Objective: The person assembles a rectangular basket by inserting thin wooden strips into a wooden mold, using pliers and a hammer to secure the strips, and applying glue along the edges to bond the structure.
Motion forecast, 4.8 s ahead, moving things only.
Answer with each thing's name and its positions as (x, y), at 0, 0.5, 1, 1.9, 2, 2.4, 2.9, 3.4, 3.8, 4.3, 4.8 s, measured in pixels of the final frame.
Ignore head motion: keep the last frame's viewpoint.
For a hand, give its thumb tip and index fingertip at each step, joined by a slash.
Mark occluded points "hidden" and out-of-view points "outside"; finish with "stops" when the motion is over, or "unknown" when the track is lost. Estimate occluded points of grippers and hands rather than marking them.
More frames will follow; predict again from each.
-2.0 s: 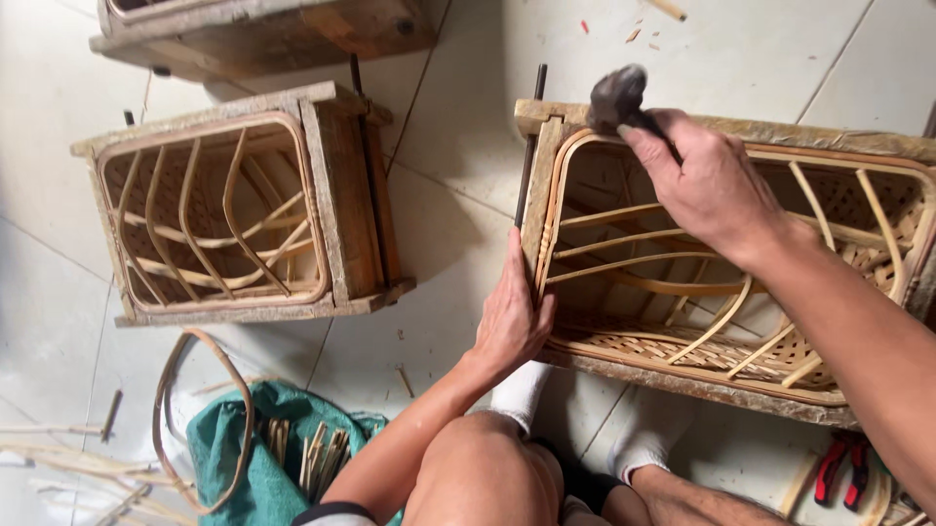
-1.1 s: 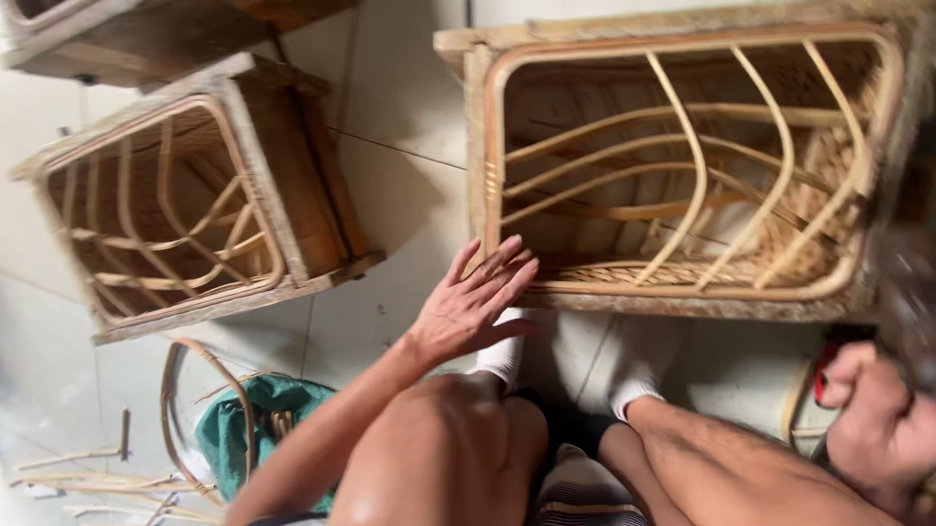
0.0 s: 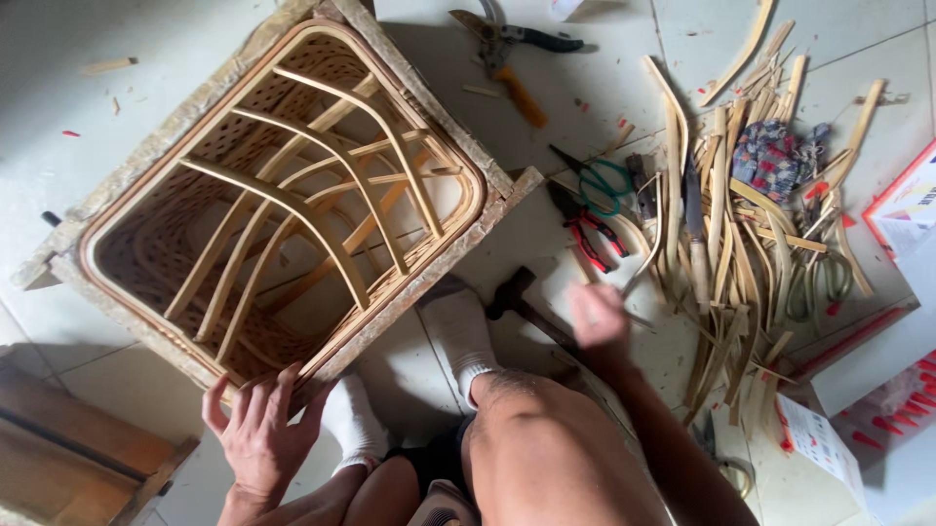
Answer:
wooden mold with woven basket: (285, 205) (292, 192) (308, 197) (311, 243) (304, 240) (235, 279) (262, 274) (262, 262) (271, 255) (295, 311) (285, 283)
thin wooden strip: (660, 222) (695, 242) (697, 253) (563, 305) (442, 319) (162, 342) (186, 346) (210, 344) (190, 346) (222, 401) (161, 323)
left hand: (324, 382)/(293, 364) (323, 379)/(293, 358) (327, 379)/(296, 352) (330, 411)/(293, 391) (327, 420)/(294, 402) (201, 465)/(147, 446) (130, 277)/(76, 249) (140, 281)/(126, 244) (128, 287)/(116, 247) (326, 493)/(281, 470) (244, 476)/(194, 455)
right hand: (577, 293)/(581, 280) (696, 225)/(704, 215) (683, 226)/(694, 223) (558, 232)/(565, 199) (449, 224)/(442, 184) (153, 271)/(127, 239) (178, 288)/(144, 262) (171, 294)/(157, 265) (167, 299)/(153, 265) (532, 263)/(538, 221) (391, 173)/(408, 148)

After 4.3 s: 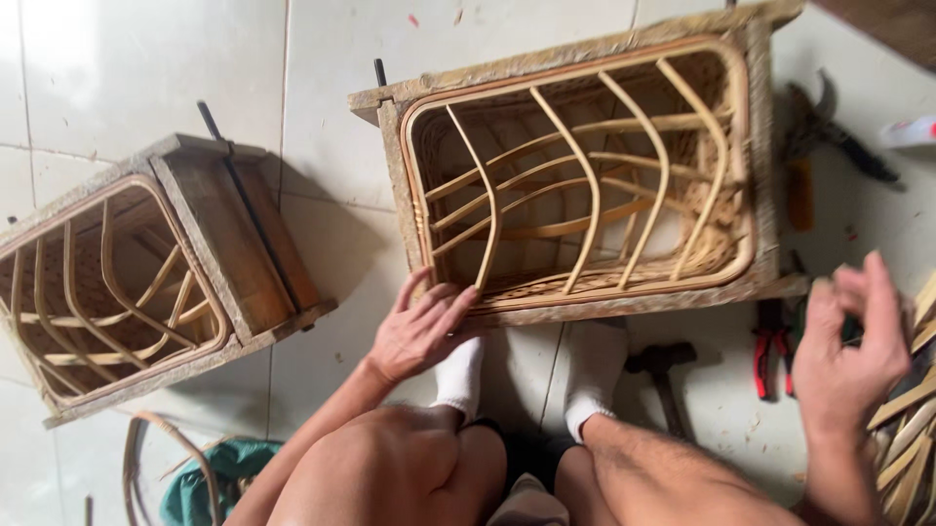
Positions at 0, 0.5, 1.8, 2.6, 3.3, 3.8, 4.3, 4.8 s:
wooden mold with woven basket: (573, 175) (559, 150) (597, 149) (554, 170) (540, 174) (553, 117) (533, 134) (543, 145)
hammer: (665, 387) (665, 387) (754, 404) (470, 14) outside (442, 219) (428, 244) (531, 335)
thin wooden strip: (491, 197) (484, 108) (609, 49) (504, 80) (535, 98) (565, 53) (548, 61) (578, 45)
left hand: (468, 321)/(472, 278) (442, 261)/(407, 221) (450, 264)/(429, 210) (437, 247)/(396, 193) (442, 243)/(401, 196) (366, 268)/(406, 246) (347, 269)/(392, 244) (346, 273)/(384, 247)
right hand: (815, 282)/(859, 254) (758, 124)/(775, 115) (737, 399)/(750, 397) (457, 40)/(467, 37) (471, 7)/(477, 3) (448, 238)/(421, 199) (439, 272)/(413, 226) (566, 353)/(539, 305)

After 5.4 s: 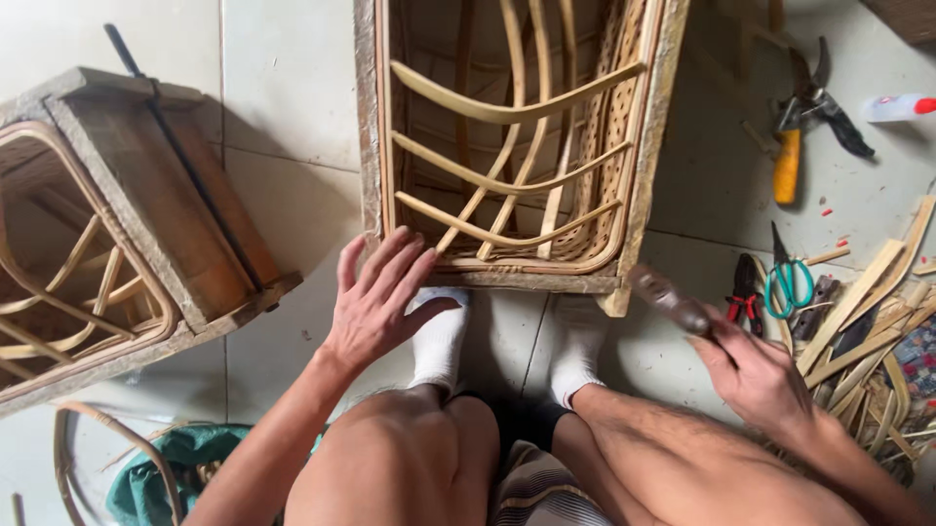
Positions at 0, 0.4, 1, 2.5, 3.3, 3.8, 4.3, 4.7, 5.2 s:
wooden mold with woven basket: (512, 110) (498, 102) (507, 95) (429, 60) (484, 102) (497, 111) (482, 125) (503, 130) (493, 106)
hammer: (687, 314) (699, 270) (649, 293) (640, 325) stops
thin wooden strip: (528, 2) (501, 5) hidden outside hidden hidden hidden hidden hidden
red-handled pliers: (744, 300) (744, 300) (744, 300) (744, 300) (738, 296) (592, 241) (528, 219) (564, 238) (708, 290)
left hand: (443, 296)/(424, 245) (438, 300)/(428, 249) (360, 278)/(352, 263) (362, 252)/(370, 297) (442, 255)/(452, 319) (484, 259)/(500, 316) (499, 258)/(498, 332) (498, 272)/(515, 322) (393, 275)/(376, 224)
right hand: (694, 340)/(698, 309) (696, 296)/(694, 290) (653, 307)/(672, 295) (798, 244)/(802, 239) (737, 317)/(727, 316) (674, 273)/(643, 225) (623, 222)/(623, 197) (671, 243)/(647, 217) (697, 307)/(720, 311)

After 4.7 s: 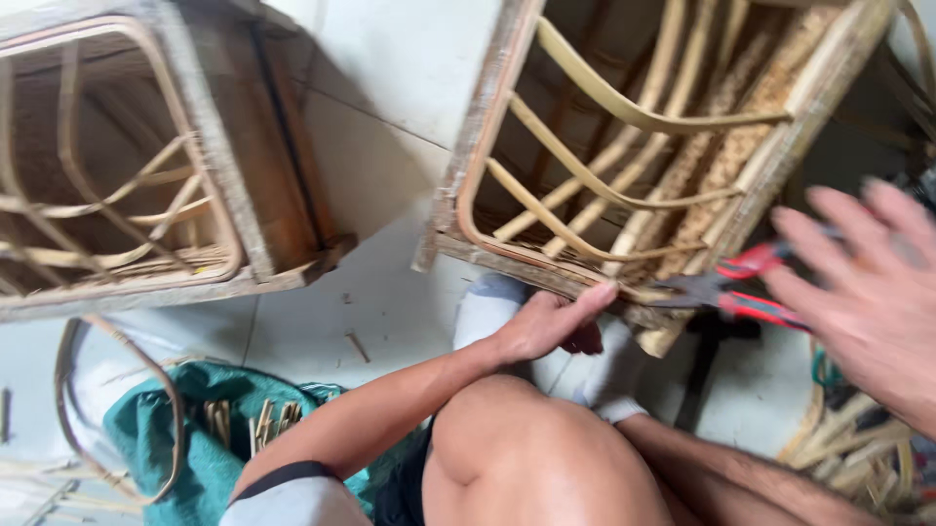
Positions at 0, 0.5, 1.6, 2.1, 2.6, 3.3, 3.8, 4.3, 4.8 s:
wooden mold with woven basket: (651, 139) (666, 115) (626, 106) (590, 124) (596, 118) (585, 127) (573, 114) (557, 119) (542, 116)
thin wooden strip: hidden hidden (650, 2) (617, 33) (620, 34) (623, 44) (612, 40) (605, 42) (578, 42)
red-handled pliers: (728, 288) (788, 349) (712, 354) stops
left hand: (605, 290)/(598, 341) (489, 266)/(493, 210) outside outside outside outside outside outside outside
right hand: (815, 310)/(796, 277) (755, 357)/(774, 365) unknown

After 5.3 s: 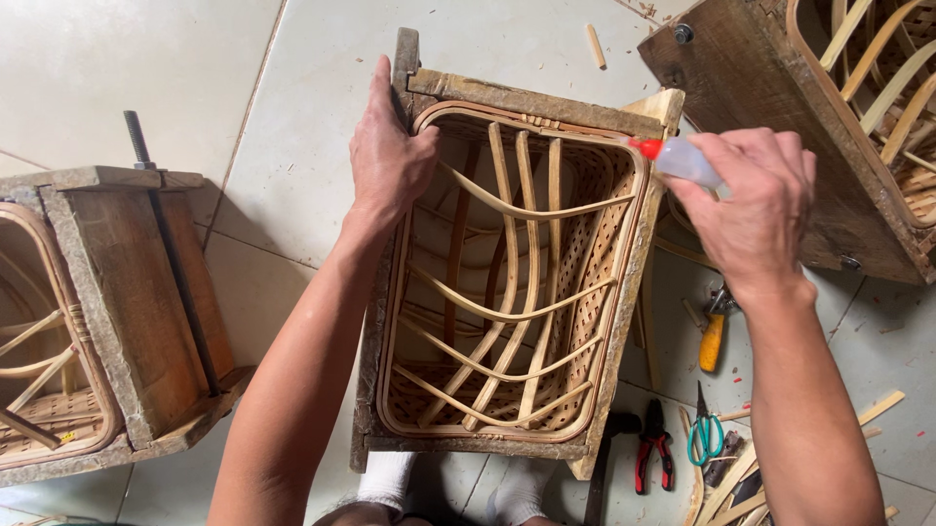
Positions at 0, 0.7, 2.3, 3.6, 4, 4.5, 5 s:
wooden mold with woven basket: (509, 270) (517, 271) (524, 256) hidden (535, 244) (530, 246) (545, 248)
thin wooden strip: (529, 215) (531, 213) (543, 195) hidden hidden hidden hidden
glue bottle with red cap: (682, 161) (704, 189) (640, 373) (648, 458) (662, 414) (661, 409) (623, 415)
left hand: (424, 133)/(373, 56) (427, 130)/(380, 56) (438, 115)/(421, 95) unknown
right hand: (668, 184)/(692, 155) (677, 210)/(701, 195) (641, 374)/(623, 380) (639, 466)/(636, 449) (662, 429)/(676, 395) (664, 426)/(669, 390) (629, 431)/(633, 399)

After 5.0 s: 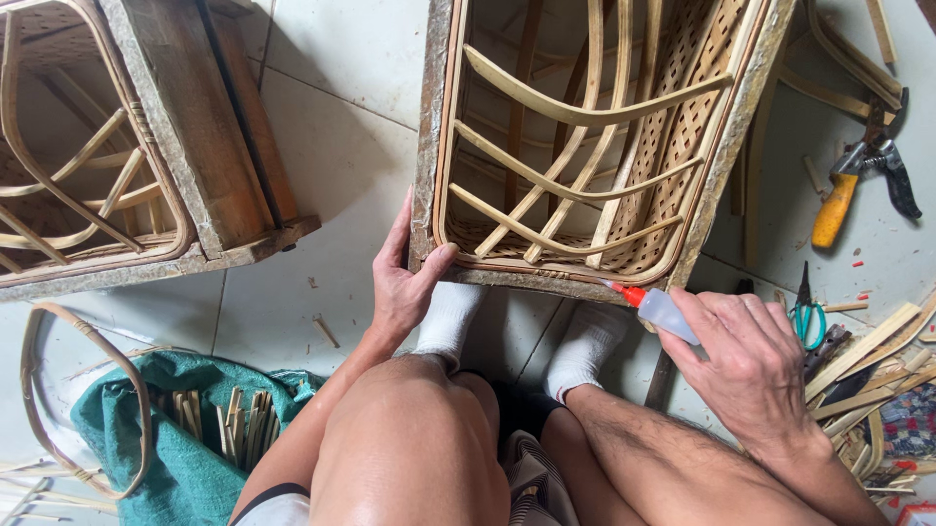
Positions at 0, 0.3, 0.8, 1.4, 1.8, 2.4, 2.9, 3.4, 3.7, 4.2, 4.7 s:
wooden mold with woven basket: (592, 124) (599, 124) (623, 121) (606, 103) (600, 103) (591, 87) (587, 79) (587, 74) (582, 86) (590, 81) (582, 86)
glue bottle with red cap: (663, 313) (659, 319) (623, 313) (551, 287) (549, 281) (451, 159) (449, 159) (449, 85) outside outside outside
left hand: (451, 250)/(412, 191) (434, 240)/(412, 196) (425, 233)/(415, 193) (417, 232)/(413, 193) (417, 231)/(416, 193) (446, 243)/(417, 192) (449, 244)/(420, 192) (445, 246)/(418, 198) stops
right hand: (668, 332)/(677, 293) (656, 335)/(669, 297) (623, 333)/(630, 286) (559, 308)/(560, 265) (555, 305)/(555, 253) (483, 138)/(436, 114) (473, 136)/(438, 109) (475, 70)/(436, 42) outside outside outside

